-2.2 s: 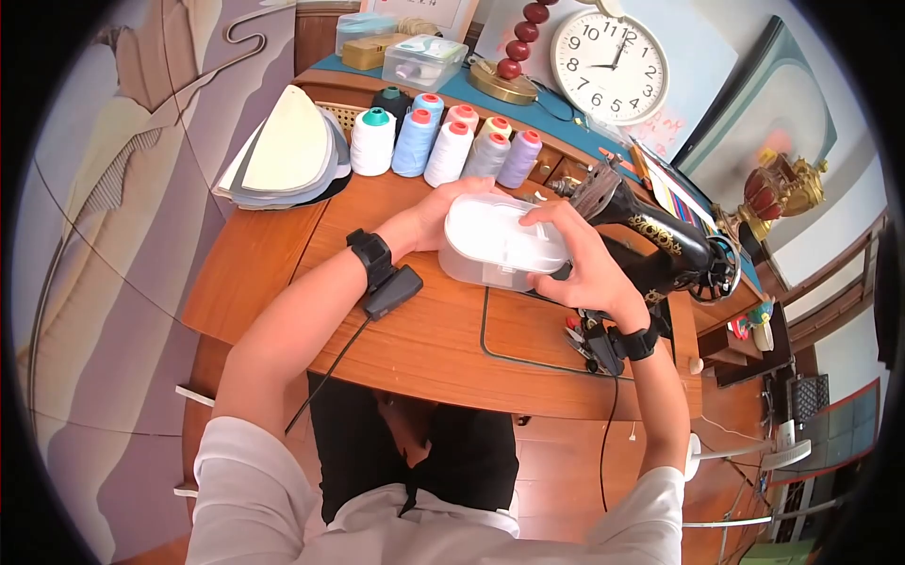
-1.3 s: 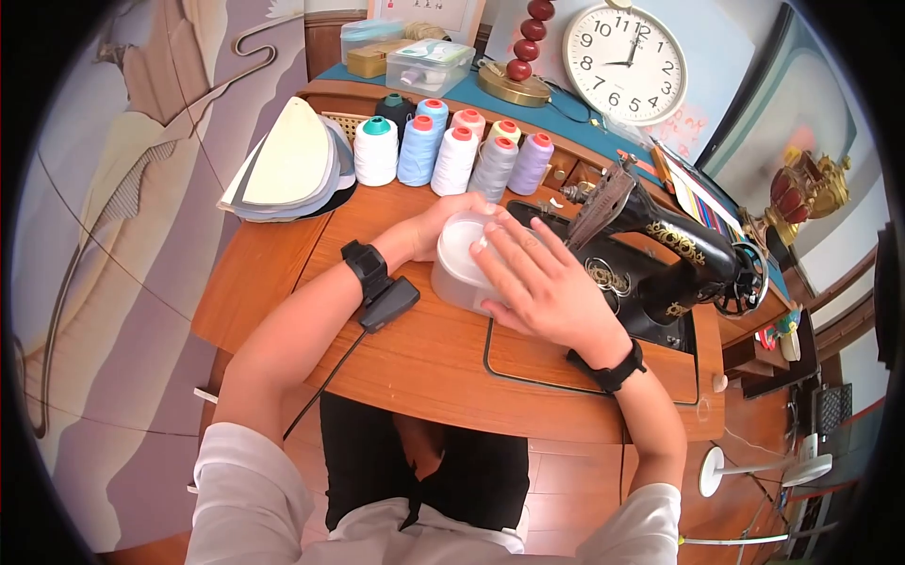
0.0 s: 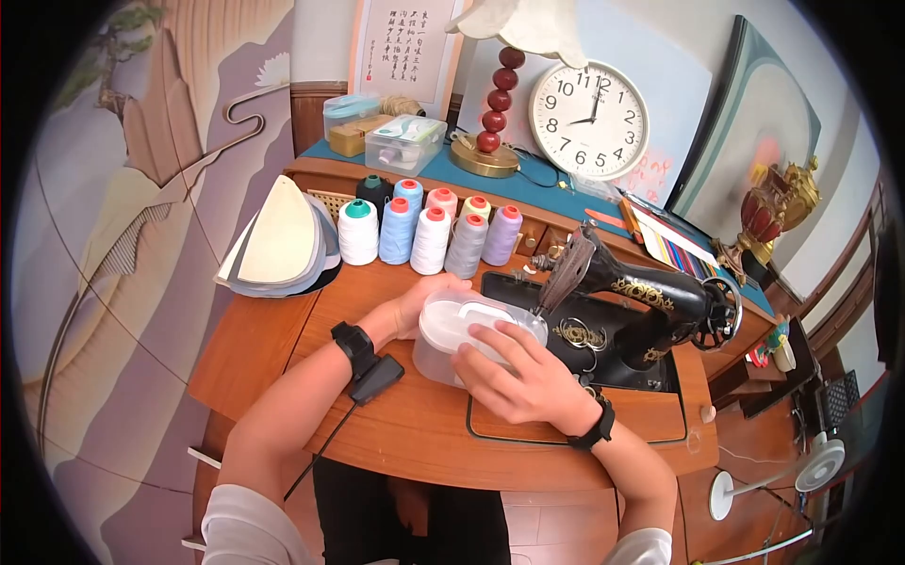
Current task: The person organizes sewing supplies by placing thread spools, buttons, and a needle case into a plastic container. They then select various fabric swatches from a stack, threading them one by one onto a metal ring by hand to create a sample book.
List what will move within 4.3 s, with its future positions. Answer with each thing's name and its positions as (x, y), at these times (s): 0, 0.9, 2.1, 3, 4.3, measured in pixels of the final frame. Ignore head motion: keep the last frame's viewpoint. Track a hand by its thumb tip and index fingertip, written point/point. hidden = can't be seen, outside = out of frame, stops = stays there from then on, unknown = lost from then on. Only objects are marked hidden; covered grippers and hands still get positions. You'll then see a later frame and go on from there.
white oval divided tray: (455, 326) (460, 319) (455, 312) (463, 331) (469, 367)
left hand: (466, 280)/(495, 306) (465, 270)/(488, 297) (463, 270)/(484, 291) (460, 259)/(489, 286) (473, 309)/(489, 289)
right hand: (483, 380)/(472, 364) (494, 362)/(489, 345) (497, 354)/(484, 325) (499, 352)/(486, 341) (502, 359)/(506, 344)

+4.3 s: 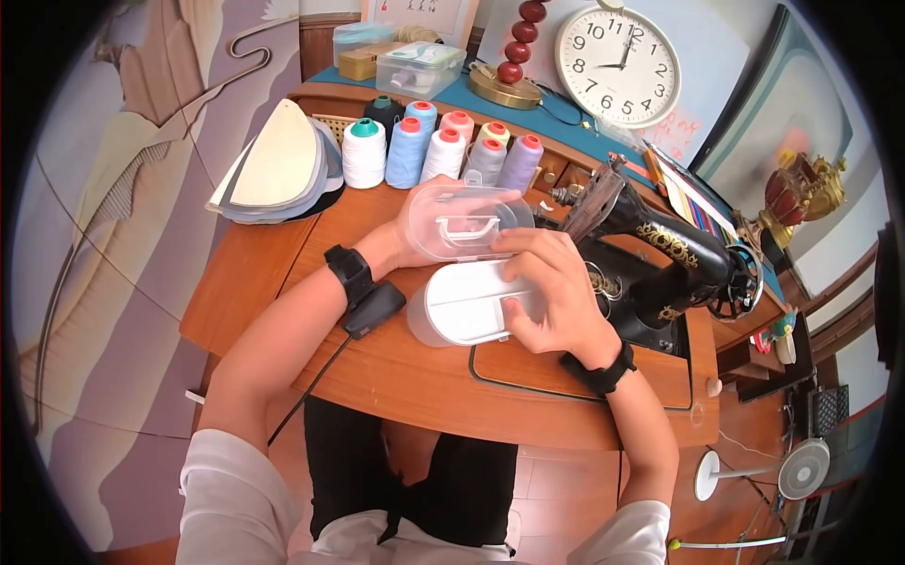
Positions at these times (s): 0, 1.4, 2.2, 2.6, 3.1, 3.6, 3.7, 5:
clear oval plastic container with hinged lid: (471, 275) (469, 303) (470, 310) (475, 287) (489, 291) (503, 295) (503, 294) (527, 314)
white oval divided tray: (478, 299) (478, 243) (466, 253) (463, 233) (474, 233) (487, 246) (487, 246) (499, 269)
left hand: (485, 236)/(504, 217) (459, 201)/(482, 218) (452, 208)/(507, 228) (440, 193)/(520, 202) (454, 196)/(521, 202) (480, 213)/(522, 215) (483, 214)/(520, 218) (508, 248)/(523, 237)
right hand: (515, 293)/(521, 277) (519, 255)/(519, 246) (508, 264)/(507, 252) (595, 223)/(583, 232) (621, 332)/(620, 333) (611, 330)/(605, 318) (608, 332)/(603, 320) (613, 314)/(604, 314)

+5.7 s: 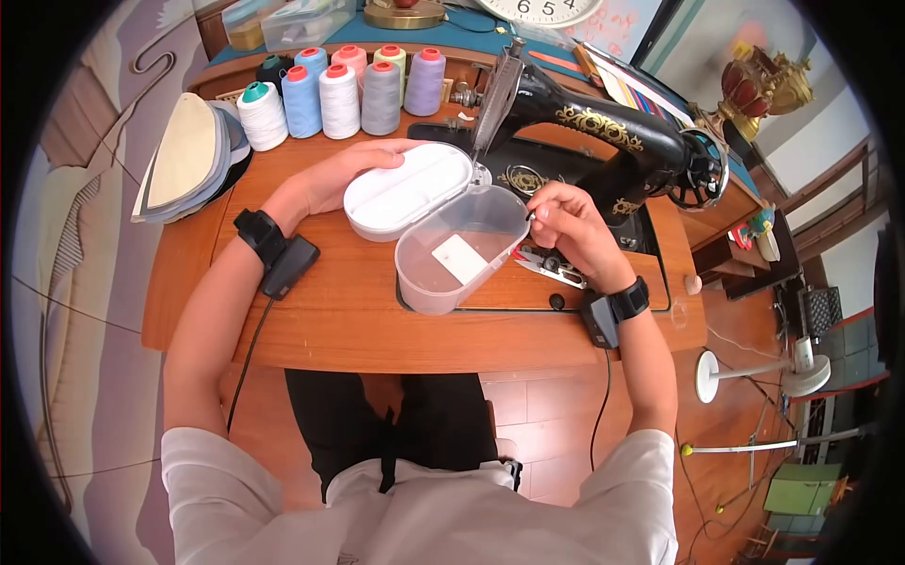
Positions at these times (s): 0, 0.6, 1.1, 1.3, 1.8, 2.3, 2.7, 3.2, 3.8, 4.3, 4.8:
small black button with white center: (530, 216) (485, 227) (450, 236) stops
flat black button: hidden hidden hidden hidden hidden hidden (535, 202) (509, 218) (494, 239) stops
left hand: (407, 158)/(433, 151) (406, 155)/(433, 149) (406, 162)/(432, 151) (407, 160)/(432, 150) (406, 160)/(429, 151) (401, 177)/(430, 156) (400, 178)/(429, 158) (401, 180)/(430, 158) (398, 177)/(427, 156) stops
right hand: (540, 209)/(531, 210) (561, 193)/(552, 193) (544, 224)/(535, 209) (540, 229)/(531, 214) (541, 218)/(541, 217) (540, 201)/(543, 197) (537, 201)/(539, 199) (510, 222)/(506, 210) (551, 208)/(547, 203) (532, 252)/(522, 236) (534, 244)/(529, 233)

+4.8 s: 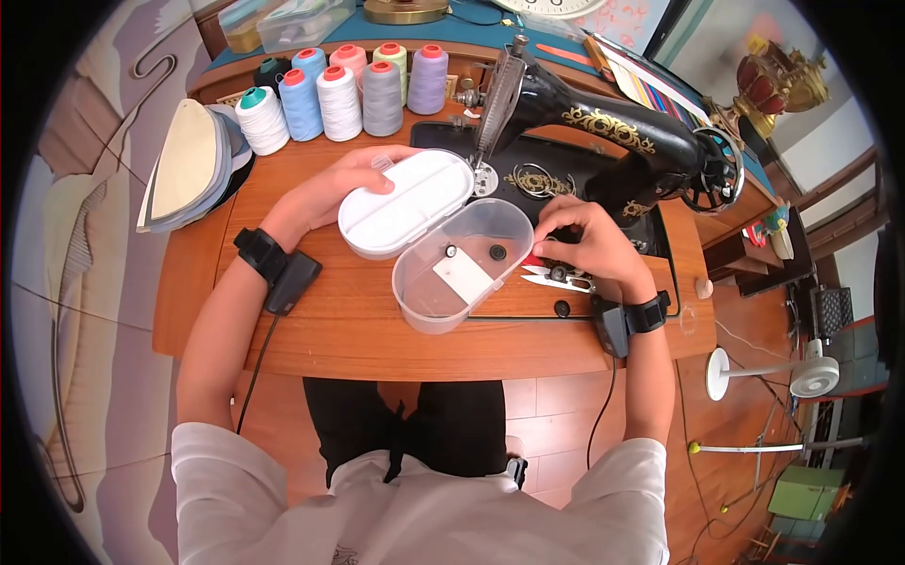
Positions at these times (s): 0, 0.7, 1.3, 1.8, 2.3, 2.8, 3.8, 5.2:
small dark gray button: hidden hidden hidden (502, 241) (458, 251) stops
right hand: (540, 251)/(535, 240) (548, 220)/(546, 213) (541, 215)/(540, 202) (509, 246)/(506, 237) (523, 235)/(519, 224) (551, 217)/(548, 214) (548, 260)/(541, 253) (533, 236)/(538, 230)

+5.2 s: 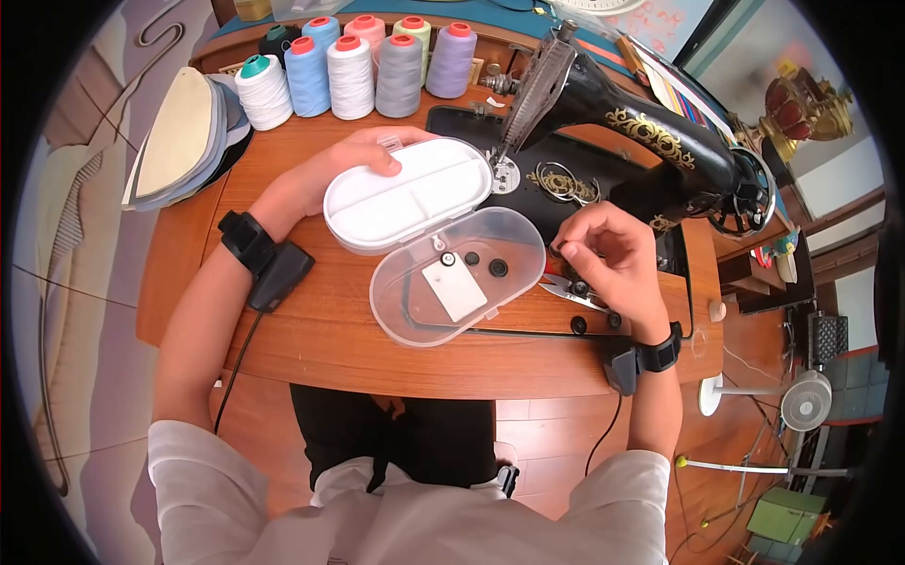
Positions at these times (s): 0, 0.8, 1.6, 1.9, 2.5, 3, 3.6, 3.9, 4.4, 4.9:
tiny black button: (556, 247) (505, 260) stops
glossy dark round button: hidden hidden (567, 270) (566, 268) (574, 266) (565, 262) (510, 252) (486, 248) stops
right hand: (562, 247)/(569, 241) (576, 250)/(574, 234) (575, 278)/(568, 262) (575, 274)/(561, 259) (578, 277)/(571, 261) (558, 277)/(568, 255) (563, 252)/(566, 242) (596, 217)/(595, 215) (580, 265)/(571, 252) (578, 265)/(570, 247)

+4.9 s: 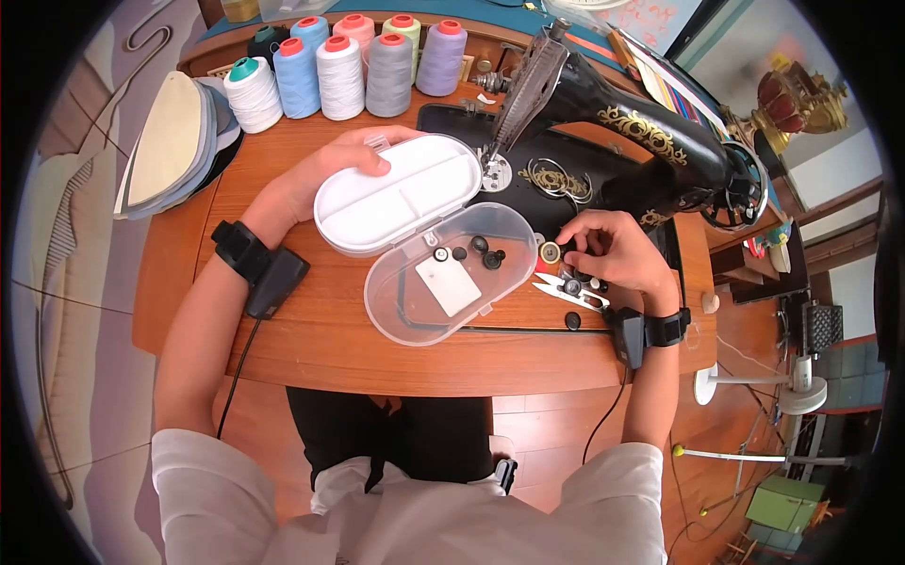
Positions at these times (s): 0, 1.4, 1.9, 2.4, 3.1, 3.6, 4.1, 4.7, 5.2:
glossy black round button: (568, 247) (490, 280) stops
large dark round button: hidden hidden hidden hidden (525, 266) (477, 270) stops
dark brown round button: hidden hidden hidden hidden hidden hidden (541, 239) (549, 253) (538, 262)
right hand: (571, 261)/(563, 244) (546, 252)/(542, 247) (578, 267)/(573, 258) (576, 268)/(579, 259) (533, 265)/(538, 258) (551, 229)/(549, 226) (545, 245)/(552, 233) (550, 256)/(557, 243) (542, 277)/(544, 253)

